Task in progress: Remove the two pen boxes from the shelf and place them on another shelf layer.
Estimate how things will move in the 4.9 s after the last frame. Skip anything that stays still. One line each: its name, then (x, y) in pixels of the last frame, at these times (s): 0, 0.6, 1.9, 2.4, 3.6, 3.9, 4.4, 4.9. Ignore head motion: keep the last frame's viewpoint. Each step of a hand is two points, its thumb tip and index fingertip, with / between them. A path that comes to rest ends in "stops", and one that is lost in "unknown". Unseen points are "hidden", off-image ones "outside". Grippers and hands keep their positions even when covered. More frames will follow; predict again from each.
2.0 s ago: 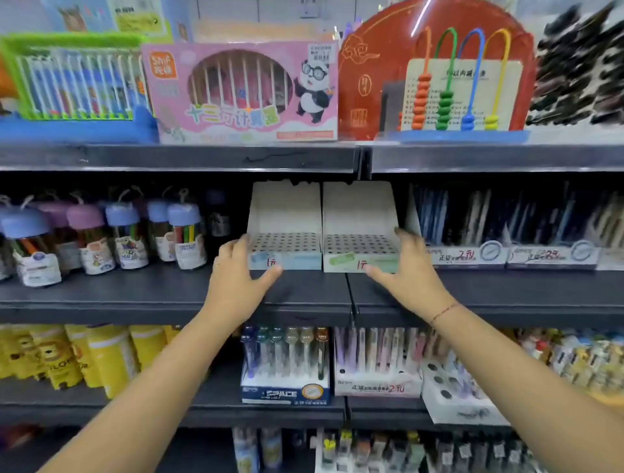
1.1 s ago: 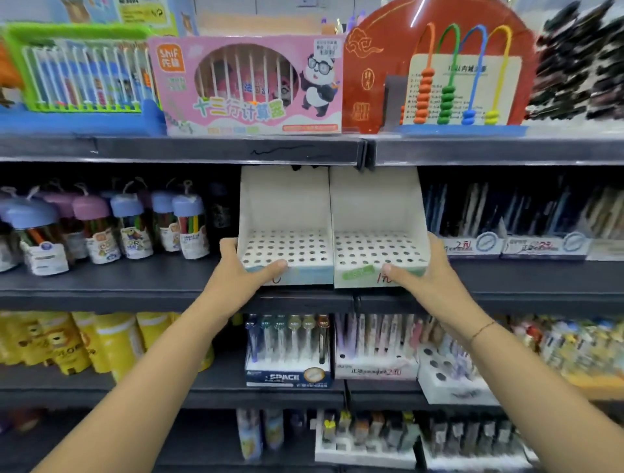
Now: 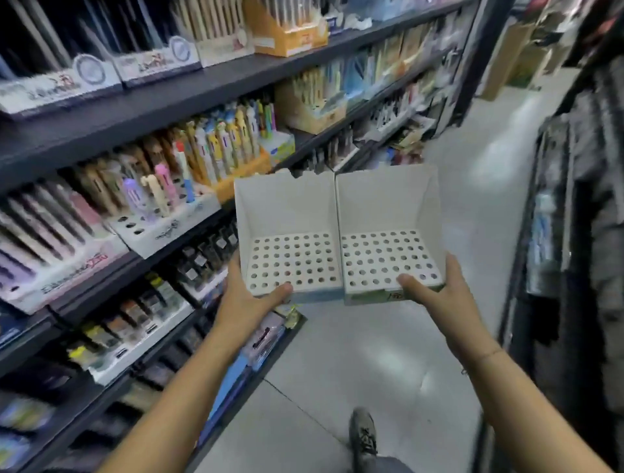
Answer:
white pen display box with blue front: (290, 237) (436, 179) (517, 77) (520, 60) (508, 2) outside outside outside
white pen display box with green front: (390, 234) (511, 184) (562, 73) (558, 55) outside outside outside outside
left hand: (291, 287)/(259, 246) (434, 207)/(411, 181) (514, 91)/(501, 79) (517, 73)/(508, 63) (508, 18)/(498, 8) outside outside outside
right hand: (402, 276)/(422, 251) (508, 216)/(526, 203) (557, 93)/(568, 89) (554, 72)/(563, 70) (527, 14)/(529, 6) outside outside outside

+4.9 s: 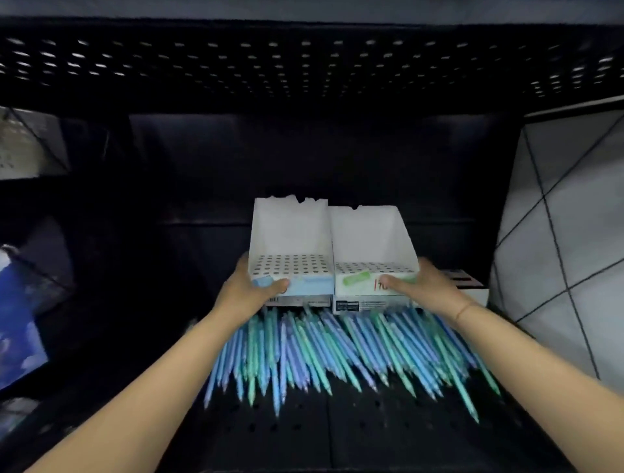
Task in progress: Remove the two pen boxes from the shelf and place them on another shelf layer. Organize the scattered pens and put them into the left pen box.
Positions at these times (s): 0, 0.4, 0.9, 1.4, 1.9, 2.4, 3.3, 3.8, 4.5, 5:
pile of blue and green pens: (341, 351) (341, 351) (341, 351) (343, 346) (347, 347) (356, 344) stops
left hand: (292, 280)/(262, 250) (287, 275)/(250, 253) (225, 341)/(190, 314) (278, 329)/(243, 306) (318, 324)/(274, 292) (342, 314)/(297, 290) (328, 310)/(289, 296) (332, 315)/(291, 295) (319, 342)/(296, 300) (322, 390)/(313, 317)
right hand: (373, 280)/(394, 262) (383, 283)/(404, 265) (460, 326)/(484, 308) (410, 319)/(440, 304) (376, 319)/(416, 295) (374, 320)/(420, 295) (387, 319)/(425, 304) (375, 318)/(413, 298) (401, 357)/(406, 299) (406, 383)/(406, 319)

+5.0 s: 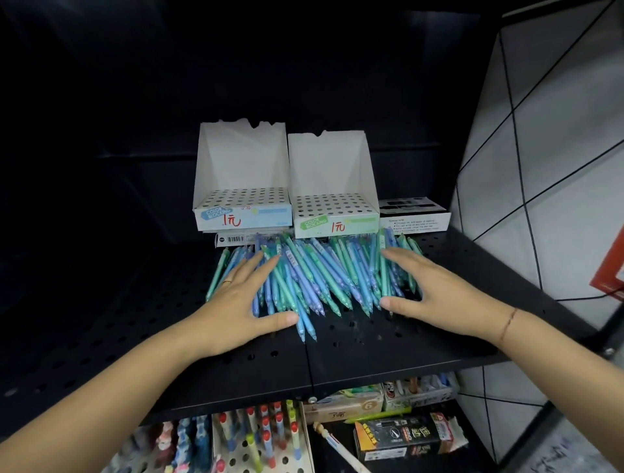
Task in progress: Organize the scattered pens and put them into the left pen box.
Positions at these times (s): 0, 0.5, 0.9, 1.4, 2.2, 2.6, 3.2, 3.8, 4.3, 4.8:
white pen display box with blue front: (243, 178) (243, 178) (243, 178) (243, 178) (243, 178) (243, 178) (243, 178) (243, 178) (243, 177) (135, 238)
pile of blue and green pens: (324, 275) (320, 276) (324, 277) (325, 279) (322, 277) (316, 279) (316, 279) (310, 279) (301, 280) (301, 280)
left hand: (298, 318)/(282, 250) (285, 258)/(247, 242) (305, 256)/(254, 236) (304, 238)/(258, 226) (293, 334)/(276, 247) (285, 326)/(268, 258) (317, 348)/(305, 261) (308, 310)/(296, 250) (219, 193)/(220, 207) (100, 271)/(101, 277)
right hand: (378, 303)/(377, 245) (367, 247)/(393, 234) (353, 252)/(387, 226) (342, 249)/(371, 225) (395, 222)/(403, 224) (380, 251)/(394, 231) (318, 325)/(302, 258) (315, 311)/(304, 249) (277, 257)/(281, 230) (268, 270)/(291, 238)

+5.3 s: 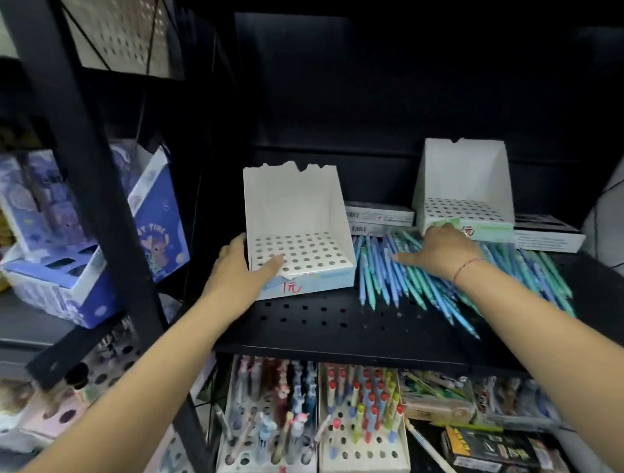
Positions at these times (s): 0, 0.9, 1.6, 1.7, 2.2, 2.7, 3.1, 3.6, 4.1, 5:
light blue pen: hidden hidden (427, 249) (406, 244) (289, 212) (258, 201) (237, 198) (238, 196) (230, 194) (208, 188)
lavender-blue pen: hidden (420, 242) (436, 231) (415, 223) (303, 210) (203, 209) (205, 222) (209, 222) (246, 204) (257, 204)
light blue pen: hidden hidden (457, 257) (437, 256) (320, 262) (197, 226) (201, 239) (204, 238) (233, 224) (199, 236)
left hand: (282, 253)/(256, 232) (271, 254)/(249, 242) (269, 245)/(230, 226) (273, 228)/(239, 198) (309, 238)/(325, 247) (217, 247)/(235, 256) (219, 257)/(236, 264) (221, 257)/(238, 266) (243, 242)/(265, 248) (212, 255)/(233, 254)
right hand: (391, 254)/(425, 238) (404, 244)/(420, 248) (412, 194)/(417, 210) (392, 186)/(391, 201) (302, 161)/(286, 186) (277, 119)/(274, 141) (242, 150)/(248, 165) (251, 168)/(253, 170) (238, 176)/(229, 186) (251, 187)/(254, 167)

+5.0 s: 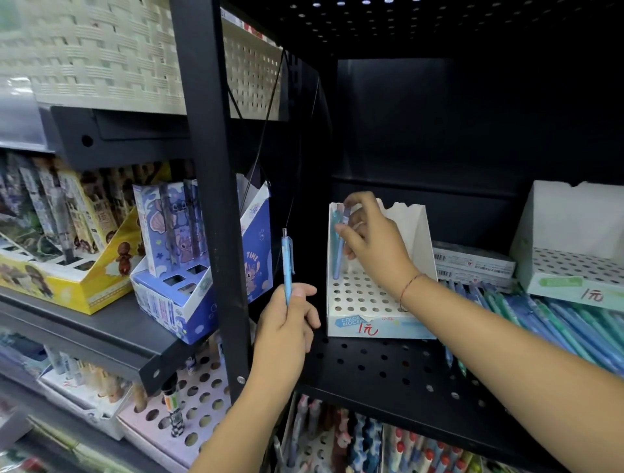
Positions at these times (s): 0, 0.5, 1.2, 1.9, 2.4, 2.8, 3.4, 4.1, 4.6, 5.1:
white pen display box with blue front: (378, 274) (383, 268) (372, 273) (369, 280) stops
lavender-blue pen: (341, 239) (354, 223) (339, 230) (341, 237) (337, 242) (336, 244) (333, 248) stops
light blue pen: (287, 267) (296, 269) (319, 278) (313, 279) (307, 279) (324, 257) (357, 243) (331, 244) stops
left hand: (296, 288)/(315, 289) (305, 287)/(324, 290) (319, 297)/(313, 293) (318, 294)/(312, 289) (316, 285)/(317, 286) (321, 273)/(334, 274) (320, 282)/(318, 258) (288, 293)/(297, 273) (290, 293)/(301, 272) (293, 293)/(305, 273)
right hand: (338, 222)/(343, 203) (355, 200)/(361, 181) (340, 208)/(344, 197) (347, 202)/(346, 194) (341, 219)/(339, 204) (329, 228)/(318, 234) (355, 213)/(357, 191) (422, 258)/(430, 265) (407, 300)/(420, 293) (417, 310)/(445, 296)

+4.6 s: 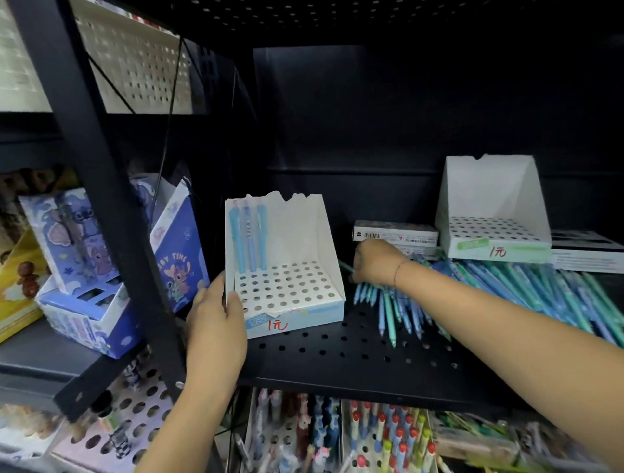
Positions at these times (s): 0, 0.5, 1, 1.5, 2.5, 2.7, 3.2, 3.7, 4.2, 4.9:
green pen: hidden hidden hidden hidden (389, 272) (391, 240) (309, 217) (308, 222) (298, 231) (294, 229)
lavender-blue pen: hidden hidden hidden hidden (382, 264) (383, 231) (282, 209) (254, 220) (253, 224) (333, 210)
light blue pen: hidden hidden hidden hidden (375, 265) (374, 232) (271, 215) (245, 225) (245, 231) (258, 238)
left hand: (227, 289)/(238, 268) (230, 289)/(242, 267) (231, 289)/(242, 267) (229, 291)/(241, 269) (261, 279)/(264, 261) (271, 270)/(250, 247) (280, 249)/(298, 263) (259, 259)/(276, 272) (258, 261)/(275, 275) (260, 263)/(281, 264)
right hand: (348, 280)/(359, 271) (356, 288)/(381, 271) (358, 292)/(387, 285) (359, 297)/(383, 285) (362, 271)/(379, 284) (358, 236)/(362, 249) (287, 210)/(289, 196) (297, 220)/(308, 168) (295, 232)/(292, 185) (339, 185)/(346, 153)

